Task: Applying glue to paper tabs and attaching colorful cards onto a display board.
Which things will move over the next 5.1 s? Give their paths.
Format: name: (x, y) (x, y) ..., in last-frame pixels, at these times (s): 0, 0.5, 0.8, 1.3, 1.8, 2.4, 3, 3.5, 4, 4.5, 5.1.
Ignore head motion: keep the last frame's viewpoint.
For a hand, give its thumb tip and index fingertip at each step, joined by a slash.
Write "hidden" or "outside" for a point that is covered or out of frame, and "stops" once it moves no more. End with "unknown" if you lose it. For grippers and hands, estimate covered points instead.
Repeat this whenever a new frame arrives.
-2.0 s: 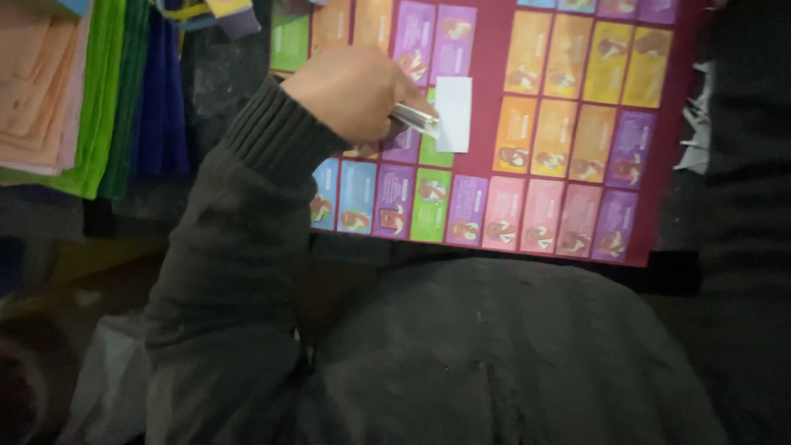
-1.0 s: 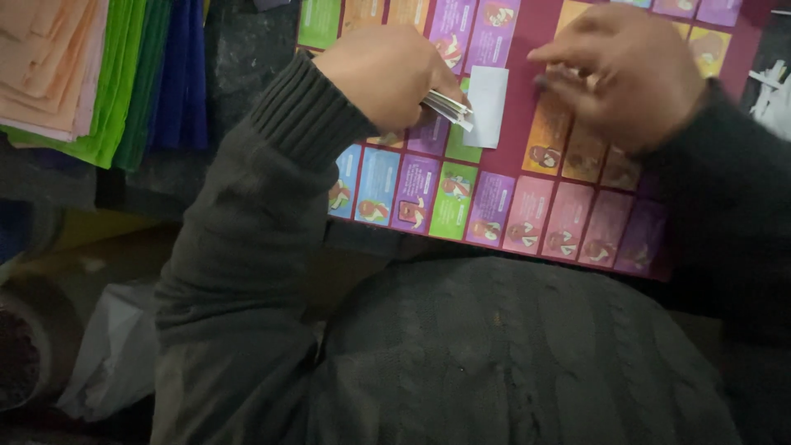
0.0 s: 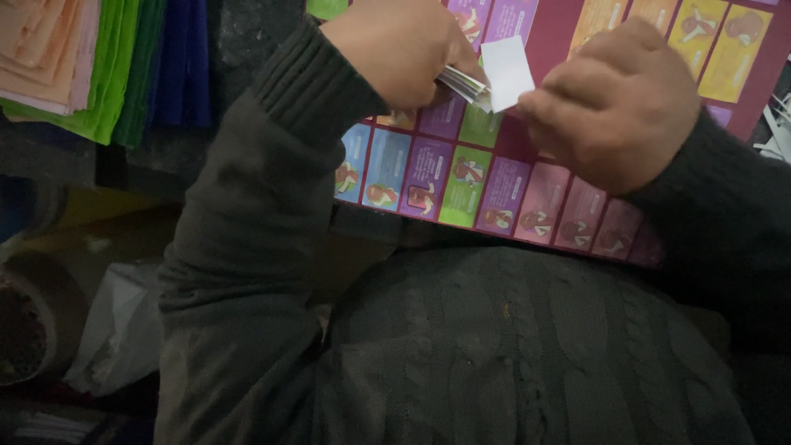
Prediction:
purple picture card with white back: (508, 73) (554, 106) (532, 104) (521, 103) (519, 103) (519, 105) (531, 91) (560, 64) (544, 65) (528, 99) (513, 120)
stack of colorful cards: (462, 84) (478, 140) (478, 151) (473, 155) (472, 155) (470, 155) (486, 57) (500, 36) (499, 34) (506, 52) (504, 75)
left hand: (430, 74)/(468, 76) (449, 136)/(476, 132) (454, 150)/(484, 143) (437, 152)/(502, 134) (437, 147)/(501, 138) (437, 150)/(501, 140) (486, 86)/(481, 64) (508, 75)/(517, 57) (501, 72)/(506, 59) (498, 99)/(492, 94) (483, 122)/(494, 104)
right hand: (526, 120)/(534, 97) (591, 67)/(595, 78) (573, 70)/(575, 76) (559, 77)/(558, 72) (552, 72)/(564, 67) (549, 73)/(563, 68) (706, 71)/(691, 61) unknown

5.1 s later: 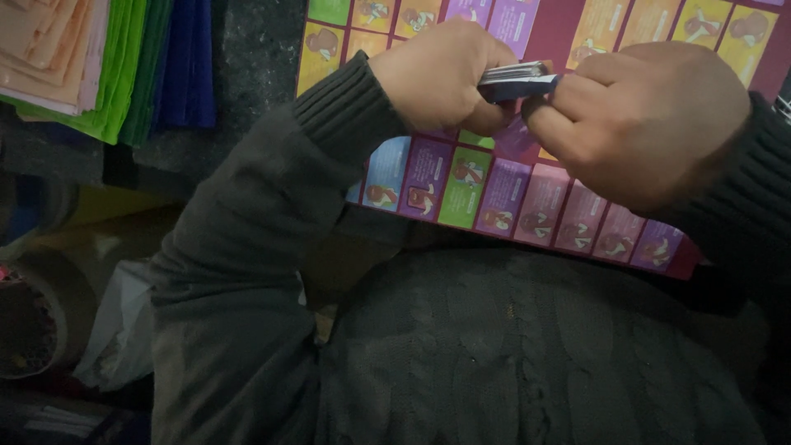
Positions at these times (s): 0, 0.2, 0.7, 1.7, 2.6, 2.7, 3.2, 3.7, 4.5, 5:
purple picture card with white back: (522, 124) (529, 106) (564, 100) (535, 100) (536, 104) (534, 102) (540, 96) stops
stack of colorful cards: (513, 80) (514, 63) (501, 156) (480, 150) (478, 128) (473, 120) (483, 143) stops
left hand: (492, 126)/(503, 109) (513, 97)/(508, 84) (496, 155)/(526, 133) (456, 151)/(502, 135) (470, 149)/(514, 119) (466, 140)/(505, 118) (460, 145)/(504, 130) (455, 143)/(503, 130) (458, 146)/(504, 134) (458, 139)/(504, 129)
right hand: (560, 120)/(560, 109) (561, 132)/(571, 118) (593, 101)/(584, 104) (561, 99)/(554, 107) (559, 105)/(556, 115) (564, 97)/(559, 113) (560, 147)/(551, 128) (534, 159)/(521, 109) stops

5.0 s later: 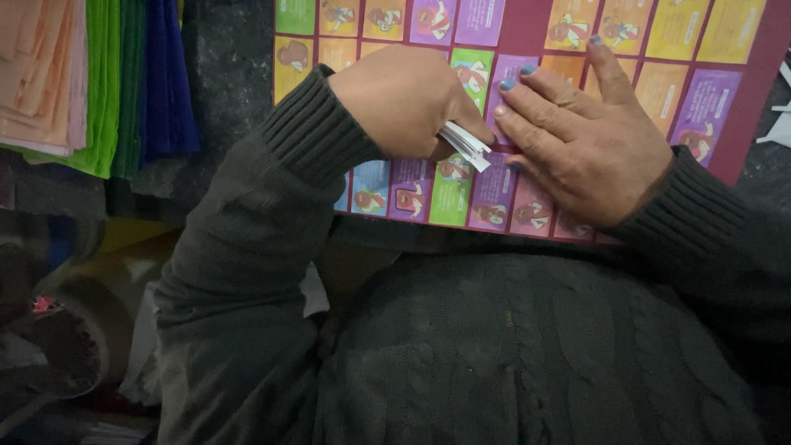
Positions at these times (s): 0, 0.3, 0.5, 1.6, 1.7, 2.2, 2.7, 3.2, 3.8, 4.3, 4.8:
stack of colorful cards: (465, 143) (465, 143) (465, 144) (471, 105) (471, 105) (473, 101) (466, 64) (468, 18) (488, 15) (499, 12) (516, 9)
left hand: (440, 146)/(485, 133) (436, 145)/(485, 135) (436, 148)/(486, 137) (452, 99)/(492, 63) (453, 96)/(492, 62) (445, 87)/(491, 63) (464, 79)/(492, 32) (468, 39)/(489, 30) (494, 49)/(508, 19) (510, 49)/(526, 7) (510, 40)/(548, 12)
right hand: (521, 158)/(504, 112) (506, 168)/(503, 90) (503, 182)/(502, 86) (562, 161)/(534, 117) (556, 165)/(526, 122) (552, 168)/(524, 122) (517, 183)/(505, 112) (513, 201)/(521, 70) outside outside (587, 3)/outside

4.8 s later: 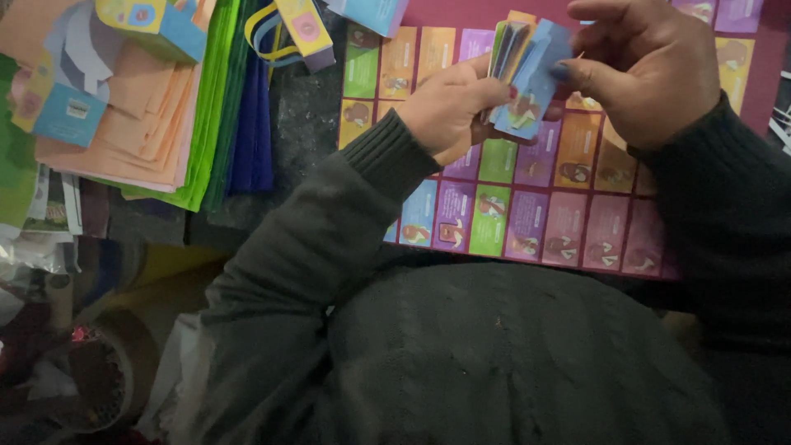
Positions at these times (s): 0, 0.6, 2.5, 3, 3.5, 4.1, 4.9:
stack of colorful cards: (514, 68) (509, 64) (491, 62) (487, 54) (477, 41) (459, 38) (463, 47)
bunch of blue cards: (535, 78) (554, 81) hidden hidden hidden hidden outside
purple picture card with white back: hidden hidden (510, 64) (502, 56) (493, 39) outside (507, 90)
left hand: (510, 92)/(541, 70) (518, 90)/(527, 74) (501, 78)/(513, 50) (500, 68)/(509, 54) (489, 55)/(502, 40) (481, 41)/(494, 42) (494, 74)/(485, 61)

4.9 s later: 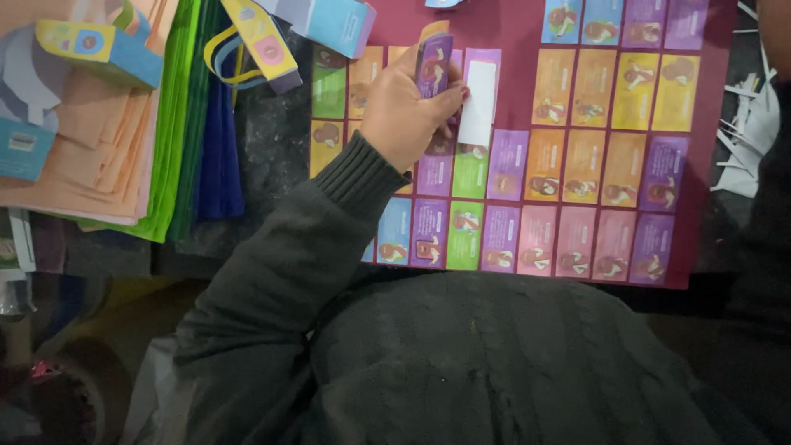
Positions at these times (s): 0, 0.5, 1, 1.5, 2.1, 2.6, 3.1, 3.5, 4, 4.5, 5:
stack of colorful cards: (434, 62) (447, 65) (410, 48) (457, 76) (442, 61) (513, 185) (516, 184) (518, 187) (520, 195) (523, 198) (525, 205)
purple picture card with white back: (478, 103) (480, 105) (440, 114) (452, 112) (461, 102) (456, 110) stops
white glue bottle with red nozzle: hidden hidden hidden (576, 40) (557, 51) (518, 47) (486, 45) (510, 43) (508, 49) (488, 67) (492, 85)
left hand: (464, 87)/(455, 76) (468, 90)/(456, 76) (423, 55)/(416, 24) (462, 113)/(447, 86) (444, 83)/(429, 60) (480, 176)/(470, 162) (480, 182)/(476, 163) (479, 177)/(474, 164) (490, 175)/(477, 169) (487, 182)/(475, 175) (495, 191)/(481, 191)

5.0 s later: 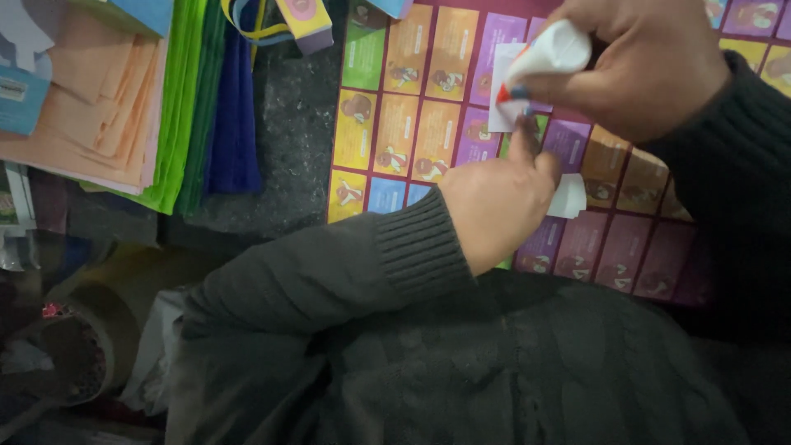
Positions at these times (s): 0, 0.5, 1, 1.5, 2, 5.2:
stack of colorful cards: (565, 197) (564, 211) (476, 111) (466, 90) (464, 83) (469, 95)
purple picture card with white back: (509, 88) (509, 88) (509, 88) (509, 88) (509, 88) (526, 86)
white glue bottle with red nozzle: (549, 57) (566, 48) (569, 38) (586, 41) (548, 73) hidden
left hand: (533, 179)/(516, 178) (533, 194)/(523, 183) (447, 116)/(482, 63) (452, 110)/(488, 66) (450, 113)/(484, 69) (464, 117)/(501, 66)
right hand: (522, 100)/(542, 70) (539, 81)/(552, 54) (545, 76)/(561, 43) (554, 73)/(570, 43) (521, 103)/(526, 78) unknown

